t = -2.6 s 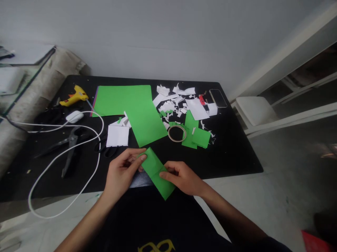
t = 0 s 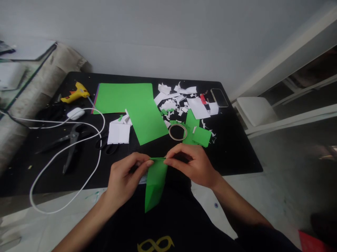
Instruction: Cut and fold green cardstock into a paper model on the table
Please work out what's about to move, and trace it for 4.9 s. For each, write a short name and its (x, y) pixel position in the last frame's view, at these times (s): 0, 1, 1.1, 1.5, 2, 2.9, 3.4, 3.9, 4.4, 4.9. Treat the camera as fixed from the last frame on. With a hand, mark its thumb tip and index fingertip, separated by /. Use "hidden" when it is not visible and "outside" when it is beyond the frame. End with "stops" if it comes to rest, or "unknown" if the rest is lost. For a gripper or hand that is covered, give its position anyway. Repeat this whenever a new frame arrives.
folded green cardstock piece: (155, 183) (158, 181) (159, 181) (158, 180) (158, 180) (161, 181) (163, 182) (160, 177) (159, 177) (156, 171)
left hand: (149, 160)/(149, 164) (150, 158)/(151, 158) (150, 158)/(152, 161) (146, 158)/(147, 162) (146, 158)/(147, 161) (147, 155)/(148, 161) (150, 157)/(152, 158) (143, 154)/(145, 157) (147, 161)/(150, 161) (149, 164)/(151, 163)
right hand: (164, 161)/(165, 160) (157, 162)/(153, 159) (157, 162)/(153, 160) (159, 160)/(162, 153) (157, 159)/(159, 153) (154, 161)/(155, 162) (152, 164)/(152, 163) (153, 167)/(153, 161) (154, 167)/(152, 167) (161, 165)/(159, 165)

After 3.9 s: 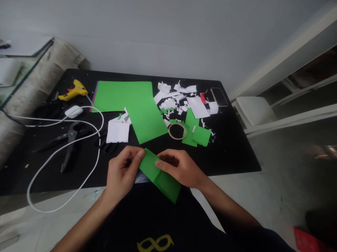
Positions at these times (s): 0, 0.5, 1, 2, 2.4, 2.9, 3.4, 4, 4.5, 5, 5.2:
folded green cardstock piece: (160, 176) (158, 176) (156, 170) (153, 176) (152, 175) (153, 173) (153, 174) (153, 172) (151, 172) (150, 173) (152, 175)
left hand: (143, 153)/(145, 156) (147, 160)/(150, 160) (148, 164)/(150, 162) (148, 166)/(147, 171) (149, 168)/(149, 171) (151, 167)/(152, 169) (153, 167)/(155, 170) (151, 166)/(154, 168) (150, 168)/(153, 167) (150, 159)/(151, 161) (150, 158)/(150, 160)
right hand: (153, 166)/(152, 160) (154, 166)/(151, 166) (160, 164)/(159, 164) (169, 162)/(161, 160) (162, 164)/(160, 161) (161, 162)/(159, 164) (161, 161)/(162, 163) (162, 162)/(163, 162) (162, 164)/(163, 160) (159, 162)/(163, 154) (163, 159)/(166, 155)

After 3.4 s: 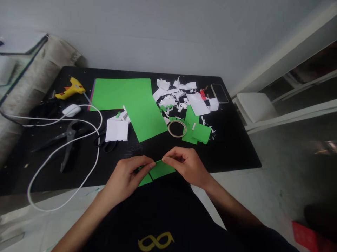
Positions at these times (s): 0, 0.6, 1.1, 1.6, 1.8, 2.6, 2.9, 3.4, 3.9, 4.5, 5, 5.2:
folded green cardstock piece: (153, 172) (153, 171) (151, 170) (149, 171) (152, 173) (155, 174) (155, 174) (155, 167) (157, 161) (151, 155) (156, 159) (156, 158)
left hand: (153, 165)/(155, 168) (151, 164)/(154, 166) (150, 166)/(153, 165) (150, 157)/(151, 159) (150, 157)/(150, 159) (150, 152)/(149, 155) (150, 153)/(149, 157) (153, 153)/(152, 152) (153, 153)/(148, 159) (144, 146)/(139, 154) (152, 155)/(144, 158) (152, 156)/(146, 150)
right hand: (161, 159)/(162, 161) (162, 160)/(163, 160) (162, 162)/(163, 158) (159, 161)/(163, 152) (163, 157)/(166, 153) (165, 154)/(163, 151) (164, 154)/(161, 153) (166, 150)/(166, 147) (169, 146)/(166, 138) (163, 151)/(161, 145) (159, 163)/(159, 149) (160, 158)/(159, 147)

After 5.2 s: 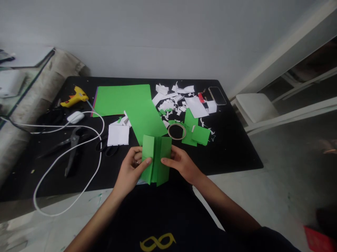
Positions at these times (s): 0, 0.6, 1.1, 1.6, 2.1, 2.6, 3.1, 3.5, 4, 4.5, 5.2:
folded green cardstock piece: (156, 160) (156, 157) (152, 157) (156, 154) (157, 157) (156, 158) (158, 155) (163, 150) (151, 167) (149, 168) (156, 160)
left hand: (152, 159)/(147, 153) (142, 158)/(146, 146) (140, 155)/(145, 146) (137, 156)/(143, 148) (142, 158)/(143, 156) (137, 157)/(141, 153) (139, 153)/(139, 152) (145, 155)/(140, 150) (131, 150)/(133, 142) (141, 153)/(129, 138) (139, 154)/(138, 147)
right hand: (160, 160)/(159, 150) (163, 156)/(163, 145) (162, 158)/(166, 139) (174, 156)/(167, 147) (172, 158)/(170, 158) (172, 157)/(168, 152) (175, 148)/(175, 151) (175, 151)/(176, 147) (165, 180)/(154, 173) (165, 161)/(168, 150) (166, 153)/(167, 149)

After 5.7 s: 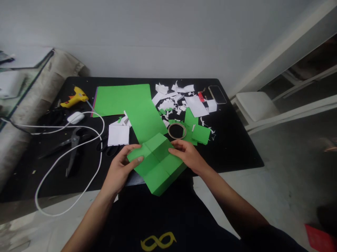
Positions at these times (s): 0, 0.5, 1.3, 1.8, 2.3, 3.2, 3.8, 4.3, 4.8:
folded green cardstock piece: (156, 162) (157, 150) (155, 152) (154, 149) (157, 173) (157, 161) (160, 162) (157, 172) (157, 171)
left hand: (143, 157)/(141, 149) (141, 157)/(132, 143) (147, 161)/(143, 153) (143, 158)/(142, 152) (152, 155)/(149, 154) (150, 164)/(142, 145) (148, 163)/(148, 148) (146, 156)/(149, 156) (146, 159)/(156, 150)
right hand: (167, 149)/(168, 146) (170, 144)/(178, 138) (164, 159)/(165, 149) (166, 153)/(166, 148) (156, 161)/(159, 163) (157, 162)/(159, 149) (160, 161)/(162, 138) (156, 168)/(156, 143) (160, 161)/(157, 143)

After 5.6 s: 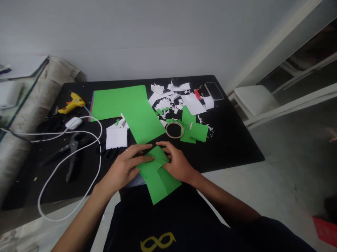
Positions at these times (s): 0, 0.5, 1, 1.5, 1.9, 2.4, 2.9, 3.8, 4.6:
folded green cardstock piece: (158, 174) (159, 175) (158, 178) (154, 174) (153, 175) (152, 172) (154, 172) (157, 165) (153, 166)
left hand: (143, 162)/(155, 159) (140, 159)/(146, 157) (145, 160)/(149, 159) (143, 161)/(152, 155) (151, 155)/(154, 155) (138, 160)/(153, 150) (141, 161)/(152, 157) (143, 159)/(148, 157) (150, 147)/(146, 151)
right hand: (159, 164)/(155, 144) (159, 163)/(152, 150) (153, 165)/(149, 152) (155, 163)/(154, 141) (152, 168)/(151, 146) (155, 164)/(151, 146) (155, 172)/(153, 146) (159, 164)/(154, 149) (158, 154)/(156, 151)

